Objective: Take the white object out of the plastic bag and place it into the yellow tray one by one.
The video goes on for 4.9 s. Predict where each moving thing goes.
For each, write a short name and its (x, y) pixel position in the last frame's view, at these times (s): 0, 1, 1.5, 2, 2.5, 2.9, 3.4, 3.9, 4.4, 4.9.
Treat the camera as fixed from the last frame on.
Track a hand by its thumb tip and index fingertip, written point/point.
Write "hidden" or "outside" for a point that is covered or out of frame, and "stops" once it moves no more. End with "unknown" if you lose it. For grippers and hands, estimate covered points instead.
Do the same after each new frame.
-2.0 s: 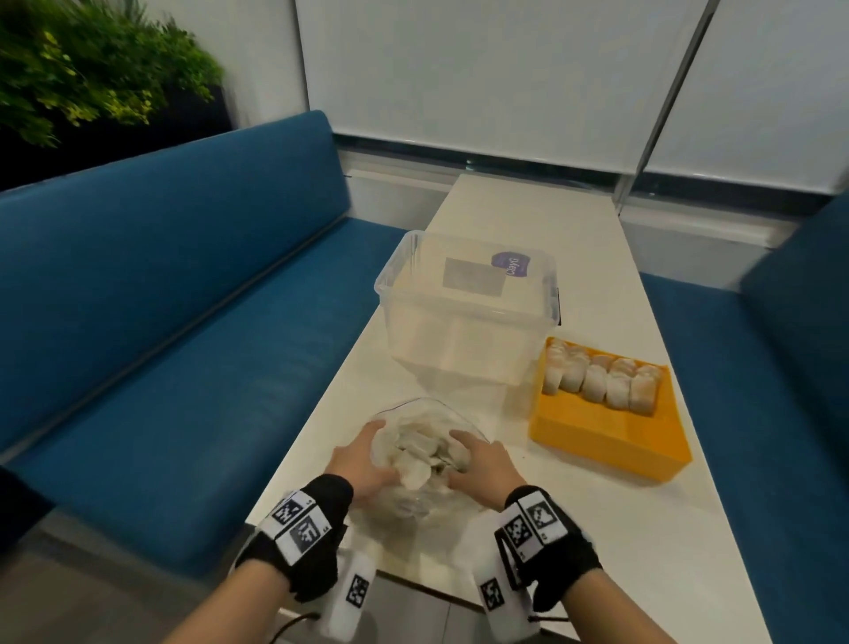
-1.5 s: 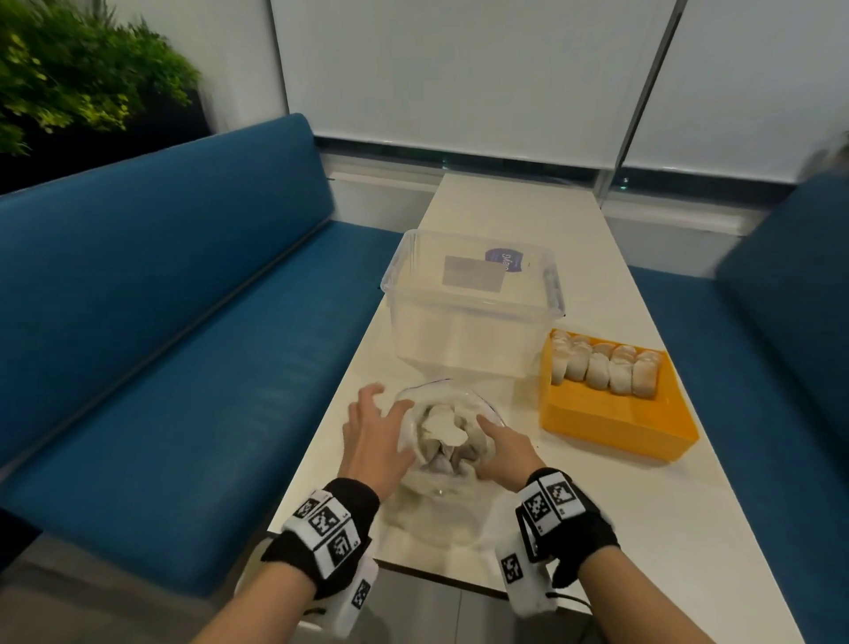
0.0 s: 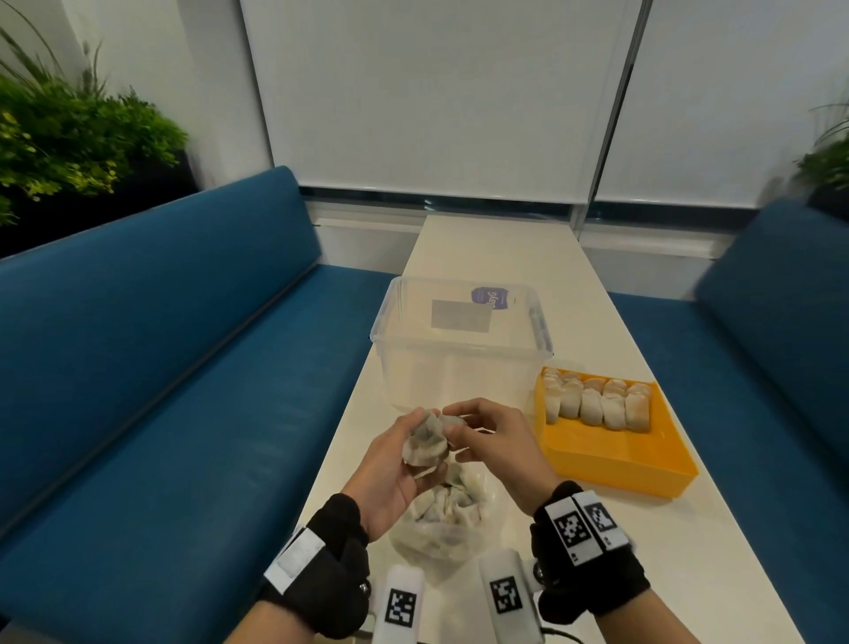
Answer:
small white pouch: (427, 438) (525, 390) (586, 362) (568, 409) hidden hidden hidden hidden hidden hidden
small white pouch: hidden hidden hidden hidden (501, 422) (552, 401) (572, 366) (599, 335) (601, 418) (596, 410)
small white pouch: (422, 451) (501, 449) (512, 437) (490, 448) (520, 424) (548, 412) (538, 381) (537, 358) (524, 402) (517, 414)
left hand: (426, 409)/(453, 416) (530, 411)/(523, 409) (531, 404)/(520, 398) (504, 412)/(498, 407) (495, 364)/(519, 387) (571, 376)/(562, 377) (576, 375)/(571, 363) (577, 354)/(573, 342) (546, 383)/(543, 374) (522, 407)/(526, 382)
right hand: (445, 427)/(444, 416) (542, 374)/(535, 364) (588, 352)/(583, 352) (579, 385)/(577, 390) (558, 372)/(552, 369) (578, 372)/(573, 371) (594, 337)/(585, 335) (618, 309)/(602, 304) (610, 400)/(604, 401) (603, 372)/(596, 374)

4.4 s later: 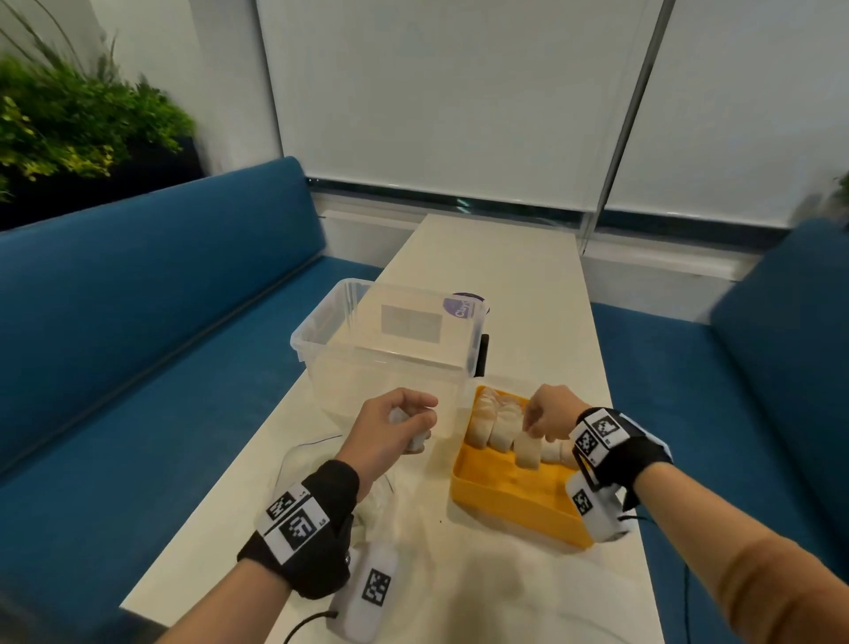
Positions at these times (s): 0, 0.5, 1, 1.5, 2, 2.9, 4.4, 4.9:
clear plastic bag of white pouches: (318, 478) (318, 478) (318, 478) (318, 478) (318, 478) (343, 516) (297, 520) (304, 529)
small white pouch: (409, 428) (403, 439) (452, 402) (471, 400) (534, 396) (552, 445) (528, 460) (528, 460)
left hand: (433, 409)/(436, 400) (410, 432)/(420, 406) (456, 412)/(444, 371) (472, 417)/(466, 397) (442, 430)/(447, 410) (344, 469)/(354, 463) (324, 524)/(305, 483) (313, 535)/(321, 516)
right hand: (533, 431)/(528, 432) (535, 400)/(530, 401) (458, 410)/(461, 414) (485, 378)/(483, 365) (547, 372)/(534, 370) (556, 397)/(544, 398) (331, 543)/(335, 487) (334, 558)/(345, 498)

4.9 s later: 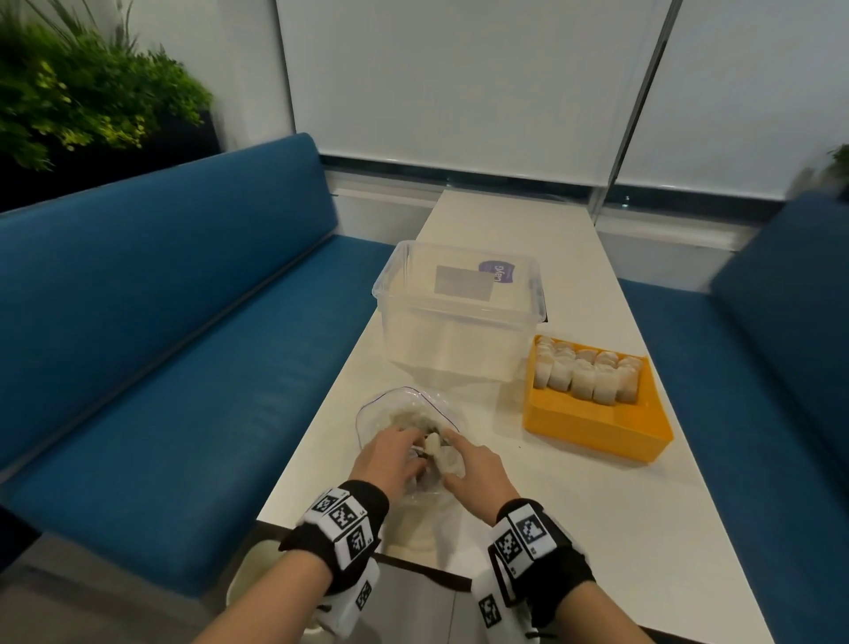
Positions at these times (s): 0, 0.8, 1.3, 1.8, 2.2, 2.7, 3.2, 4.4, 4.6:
clear plastic bag of white pouches: (414, 449) (406, 421) stops
small white pouch: hidden (416, 404) (419, 403) (415, 379) (422, 375) (440, 369) (461, 321) (639, 396) (634, 396)
small white pouch: hidden (414, 410) (420, 413) (413, 390) (420, 386) (435, 384) (437, 362) (518, 366) (517, 368)
left hand: (422, 453)/(425, 440) (409, 376)/(417, 379) (430, 363)/(451, 380) (419, 349)/(439, 365) (424, 352)/(440, 362) (434, 338)/(456, 357) (436, 316)/(455, 334) (531, 354)/(530, 351) (529, 356)/(527, 353)
right hand: (442, 472)/(441, 426) (409, 415)/(421, 397) (424, 382)/(417, 384) (428, 340)/(423, 332) (431, 333)/(429, 337) (444, 345)/(444, 348) (467, 293)/(461, 294) (642, 375)/(636, 379) (641, 361)/(632, 368)

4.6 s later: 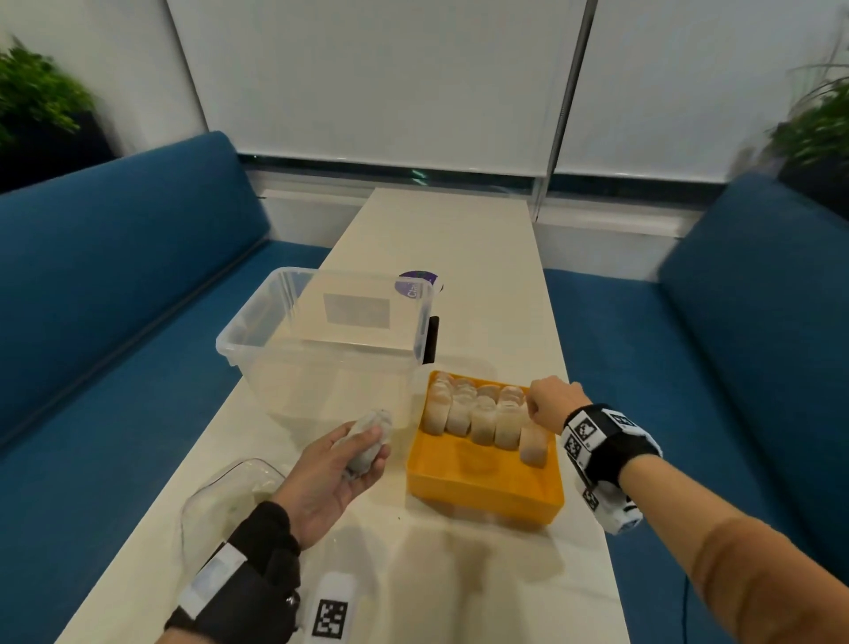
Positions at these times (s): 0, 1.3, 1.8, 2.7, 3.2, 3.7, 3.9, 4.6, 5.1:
small white pouch: hidden (424, 385) (472, 381) (533, 441) (533, 445) (533, 453) stops
small white pouch: hidden hidden hidden hidden (433, 429) (443, 408) (446, 398) (428, 382) (448, 378)
small white pouch: (367, 442) (414, 431) (418, 431) (392, 453) (408, 443) (398, 424) (404, 422) (410, 425) (381, 402)
left hand: (379, 428)/(386, 418) (425, 413)/(435, 413) (444, 427)/(452, 413) (413, 441)/(421, 433) (418, 405)/(441, 407) (443, 425)/(441, 416) (448, 417)/(447, 402) (411, 371)/(445, 379) (417, 394)/(420, 376)
right hand: (541, 401)/(534, 407) (429, 348)/(424, 350) (483, 347)/(478, 345) (539, 398)/(532, 397) (456, 406)/(449, 393) (448, 385)/(446, 387) (439, 373)/(434, 374) (435, 353)/(426, 350) (463, 349)/(450, 343)

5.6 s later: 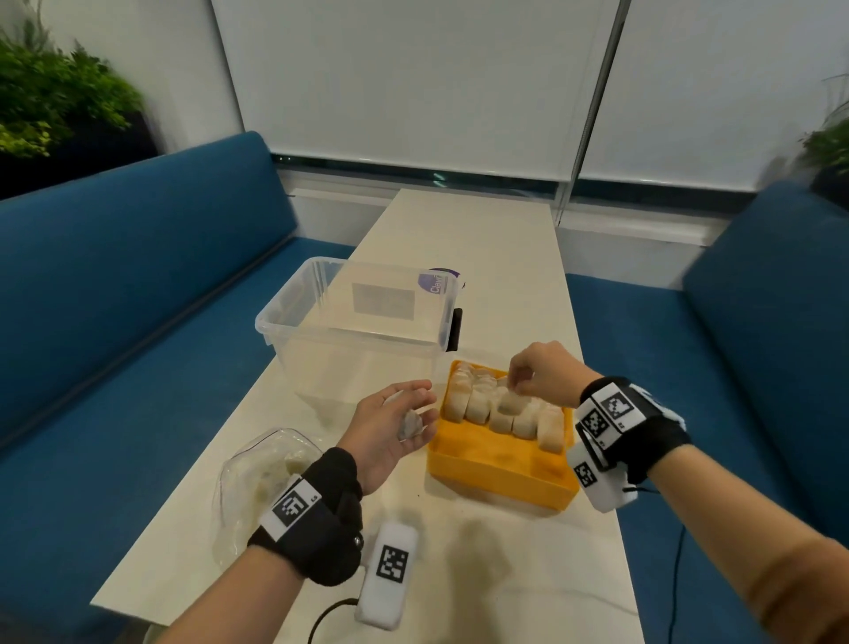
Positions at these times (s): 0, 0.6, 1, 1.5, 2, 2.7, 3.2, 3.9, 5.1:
clear plastic bag of white pouches: (265, 489) (265, 489) (265, 489) (265, 489) (265, 489) (265, 489) (265, 489) (265, 489) (284, 523)
small white pouch: (512, 402) (526, 424) hidden hidden hidden (525, 427) stops
small white pouch: (410, 425) (391, 432) (425, 417) (445, 380) (442, 351) (461, 338) (464, 356) (499, 429) (498, 419)
left hand: (427, 390)/(433, 383) (402, 387)/(415, 392) (414, 360)/(460, 398) (427, 349)/(432, 348) (444, 349)/(444, 345) (459, 362)/(455, 345) (464, 371)/(460, 351) (407, 393)/(407, 383) (258, 536)/(266, 466)
right hand: (516, 386)/(510, 388) (526, 390)/(519, 386) (427, 402)/(419, 381) (443, 392)/(441, 389) (454, 339)/(455, 330) (473, 301)/(466, 302) (472, 332)/(471, 328) (513, 409)/(508, 408) (326, 517)/(319, 467)

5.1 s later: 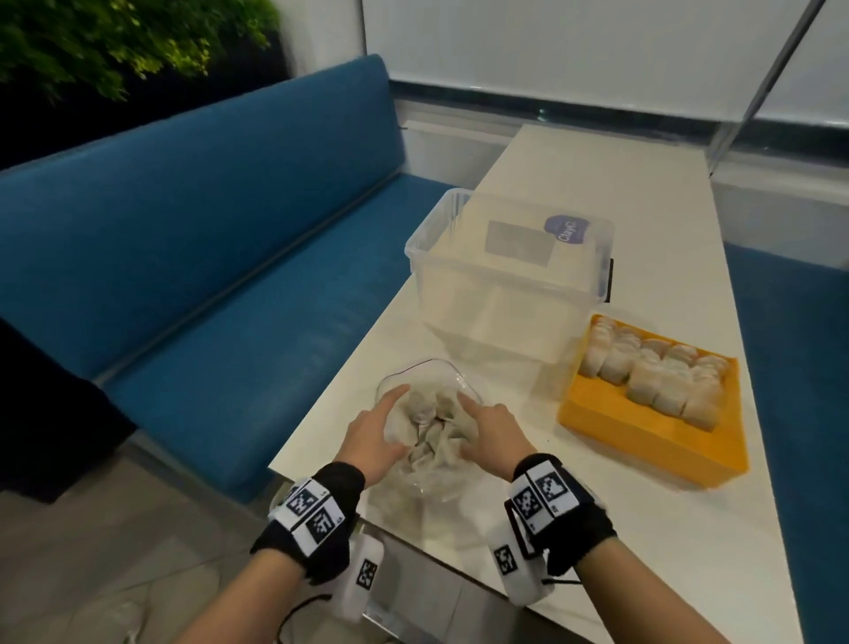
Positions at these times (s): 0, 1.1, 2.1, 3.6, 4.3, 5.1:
clear plastic bag of white pouches: (430, 438) (430, 425) (435, 409) stops
small white pouch: hidden hidden (421, 367) (539, 294) (615, 291) (616, 379)
handful of white pouches: hidden (443, 414) (412, 374) (499, 330) (558, 329) (530, 364)
left hand: (405, 444)/(411, 385) (441, 427)/(444, 422) (423, 346)/(435, 345) (534, 313)/(531, 297) (585, 297)/(592, 298) (552, 339)/(552, 349)
right hand: (463, 441)/(455, 395) (455, 457)/(467, 407) (446, 363)/(459, 348) (563, 268)/(558, 265) (637, 257)/(629, 256) (623, 358)/(625, 357)

